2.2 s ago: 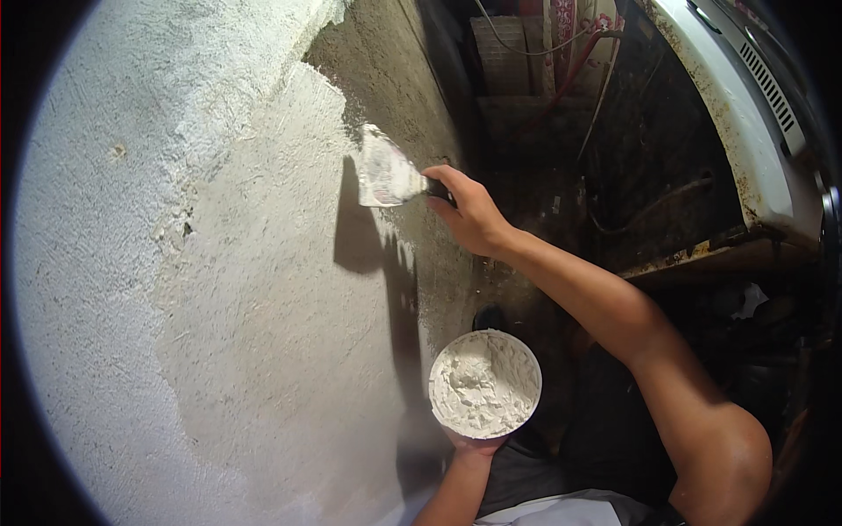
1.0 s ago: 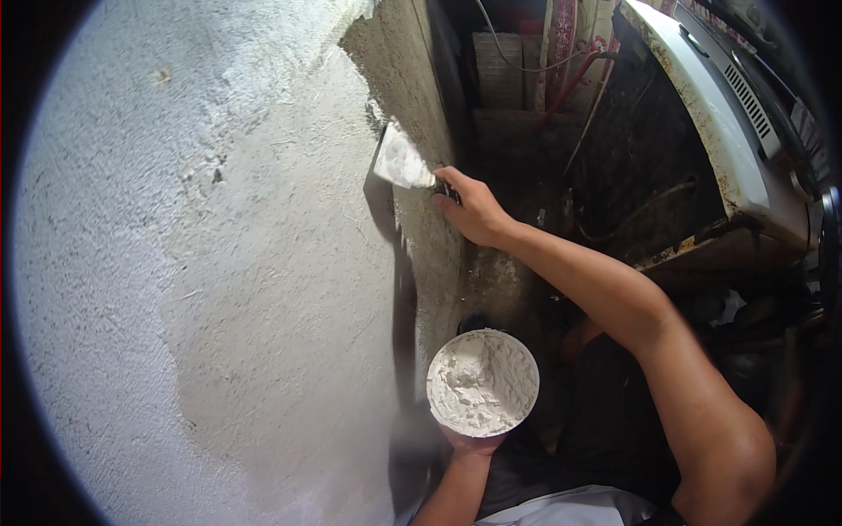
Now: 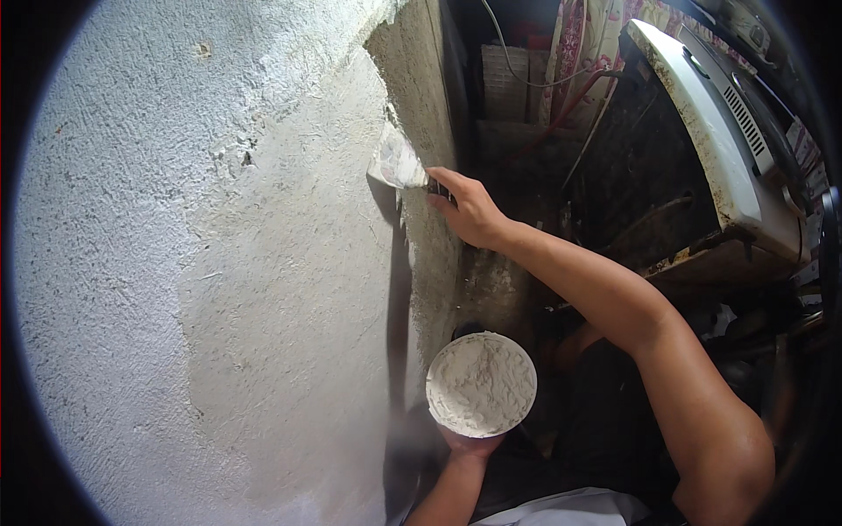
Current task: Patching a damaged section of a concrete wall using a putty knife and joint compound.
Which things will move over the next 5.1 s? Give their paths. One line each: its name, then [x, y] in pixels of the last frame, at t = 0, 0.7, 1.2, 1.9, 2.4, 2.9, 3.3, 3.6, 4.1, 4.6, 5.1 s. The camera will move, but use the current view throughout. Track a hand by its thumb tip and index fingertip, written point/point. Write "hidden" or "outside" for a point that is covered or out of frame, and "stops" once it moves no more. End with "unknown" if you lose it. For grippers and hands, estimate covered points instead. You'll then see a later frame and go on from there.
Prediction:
putty knife with black handle: [407, 167] [442, 143] [437, 159] [469, 153] [424, 136] [410, 144] [410, 136] [422, 167] [400, 130] [430, 159] [470, 179]
round white tub of joint compound: [482, 385] [486, 383] [479, 383] [501, 374] [483, 361] [483, 350] [478, 354] [477, 358] [480, 347] [472, 349] [500, 360]
left hand: [440, 387]/[473, 357] [443, 387]/[476, 356] [440, 386]/[474, 356] [460, 373]/[494, 344] [441, 367]/[478, 338] [441, 354]/[476, 327] [438, 358]/[475, 331] [435, 364]/[471, 336] [435, 360]/[472, 327] [431, 358]/[462, 330] [455, 362]/[490, 333]
right hand: [433, 197]/[430, 170] [470, 161]/[456, 190] [461, 176]/[447, 198] [487, 165]/[477, 202] [444, 140]/[449, 157] [429, 147]/[431, 160] [436, 140]/[443, 154] [443, 167]/[451, 173] [424, 133]/[429, 147] [441, 179]/[452, 171] [503, 189]/[504, 183]

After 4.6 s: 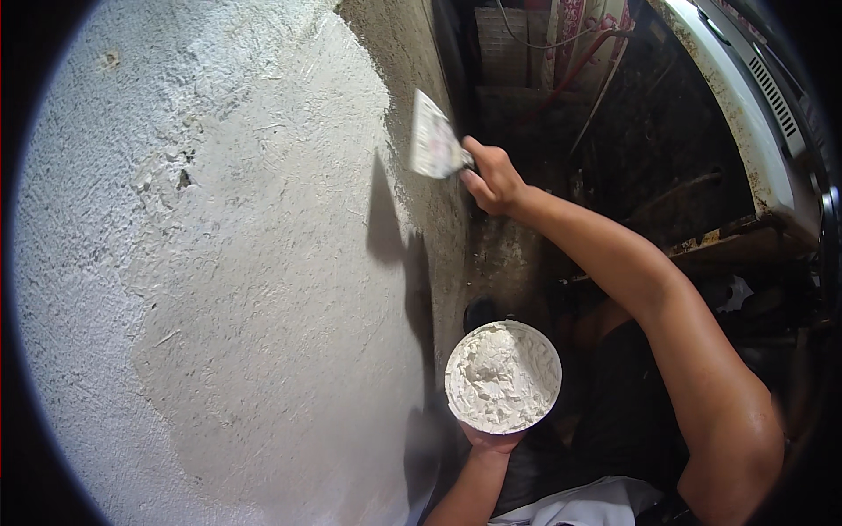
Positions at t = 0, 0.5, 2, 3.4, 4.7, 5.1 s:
putty knife with black handle: [442, 147] [492, 168] [424, 144] [452, 181] [474, 151] [629, 238]
round white tub of joint compound: [503, 376] [535, 390] [491, 363] [490, 386] [549, 396] [560, 438]
left hand: [455, 387]/[491, 355] [485, 395]/[524, 360] [450, 369]/[486, 340] [446, 392]/[480, 362] [507, 406]/[544, 368] [525, 457]/[561, 417]
right hand: [459, 174]/[471, 161] [532, 179]/[534, 171] [460, 144]/[457, 143] [476, 193]/[476, 178] [524, 162]/[522, 165] [639, 306]/[632, 300]

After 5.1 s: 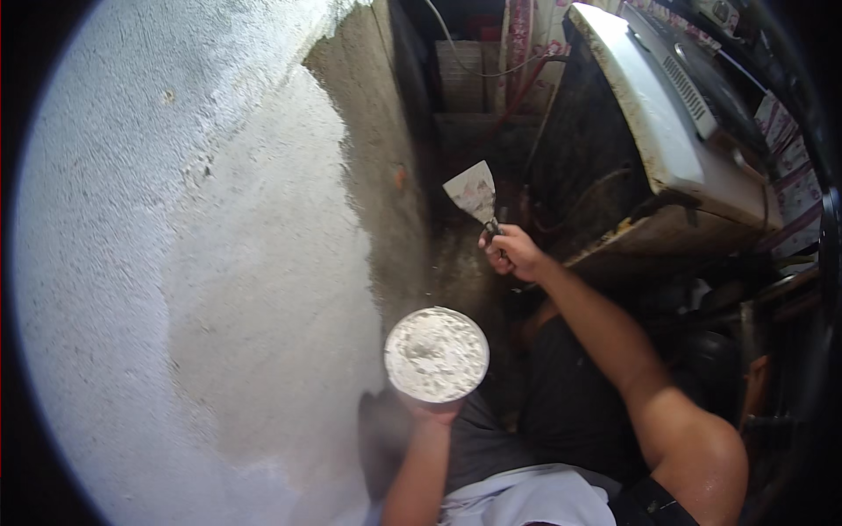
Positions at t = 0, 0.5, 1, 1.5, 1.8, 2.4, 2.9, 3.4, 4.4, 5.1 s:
putty knife with black handle: [480, 204] [530, 356] [496, 434] [485, 440] [467, 455] [480, 445] [472, 445] [474, 441] [408, 235] [374, 175]
round white tub of joint compound: [437, 355] [444, 412] [436, 439] [433, 445] [428, 447] [429, 446] [435, 440] [428, 444] [430, 362] hidden
left hand: [408, 367]/[436, 338] [405, 422]/[429, 396] [400, 443]/[422, 419] [395, 446]/[419, 423] [393, 448]/[415, 425] [387, 450]/[414, 422] [392, 445]/[415, 416] [392, 444]/[413, 422] [393, 368]/[419, 338] unknown
right hand: [498, 255]/[492, 250] [539, 394]/[530, 389] [522, 455]/[525, 446] [509, 459]/[513, 449] [499, 469]/[504, 457] [502, 463]/[506, 454] [494, 464]/[498, 454] [502, 456]/[493, 456] [437, 252]/[439, 238] [390, 185]/[389, 174]

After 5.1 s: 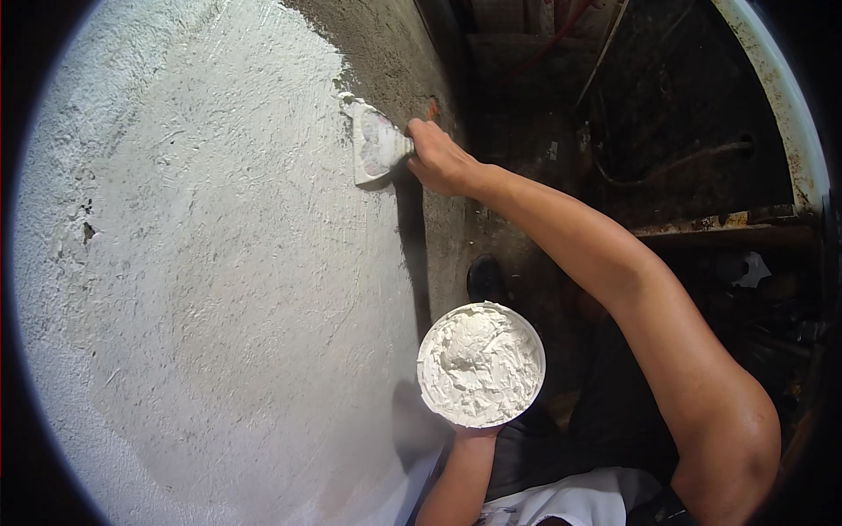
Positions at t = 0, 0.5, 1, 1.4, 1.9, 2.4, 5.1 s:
putty knife with black handle: [385, 145] [365, 148] [365, 125] [380, 149] [364, 127] [413, 175] [370, 144]
round white tub of joint compound: hidden hidden [468, 385] [465, 380] [477, 387] [467, 394] [481, 366]
right hand: [414, 160]/[411, 141] [405, 169]/[408, 152] [403, 158]/[406, 141] [420, 171]/[422, 156] [390, 177]/[402, 157] [442, 240]/[443, 234] [418, 152]/[418, 139]

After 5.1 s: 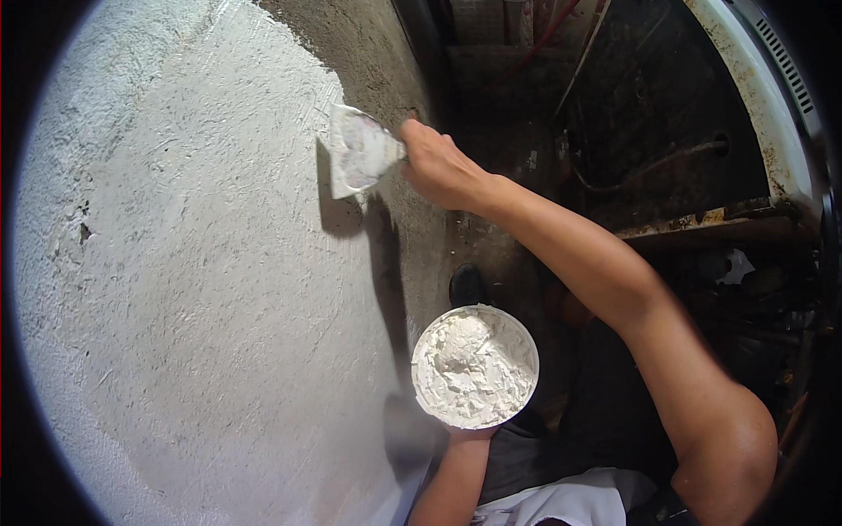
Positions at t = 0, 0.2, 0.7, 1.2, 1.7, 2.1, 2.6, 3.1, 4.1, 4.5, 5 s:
putty knife with black handle: [370, 150] [374, 152] [359, 125] [420, 136] [392, 146] [333, 156] [454, 204] [472, 246] [433, 219] [598, 432] outside
round white tub of joint compound: [475, 367] [478, 368] [486, 372] [495, 376] [494, 383] [493, 394] [489, 401] [485, 408] [465, 407] [476, 480] outside
right hand: [416, 159]/[417, 147] [410, 166]/[410, 154] [417, 149]/[418, 138] [461, 166]/[464, 150] [438, 172]/[443, 162] [405, 185]/[413, 162] [517, 213]/[513, 203] [529, 291]/[508, 285] [466, 254]/[475, 249] [612, 461]/[607, 450] outside

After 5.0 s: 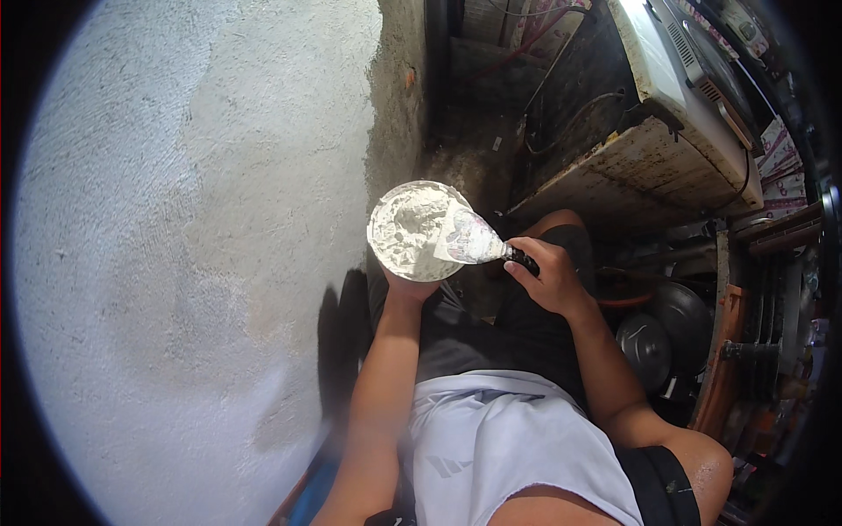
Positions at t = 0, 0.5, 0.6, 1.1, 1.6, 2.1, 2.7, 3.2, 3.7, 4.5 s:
putty knife with black handle: [479, 241] [477, 255] [477, 254] [485, 258] [493, 261] [521, 240] [480, 250] [462, 265] [479, 273] [513, 242]
left hand: [387, 224]/[426, 201] [364, 238]/[415, 208] [364, 237]/[414, 207] unknown
right hand: [512, 262]/[514, 240] [509, 278]/[508, 251] [510, 276]/[508, 249] [518, 279]/[517, 254] [525, 282]/[524, 258] [549, 265]/[544, 249] [513, 268]/[509, 250] [497, 282]/[492, 258] [516, 289]/[510, 264] [545, 264]/[513, 277]

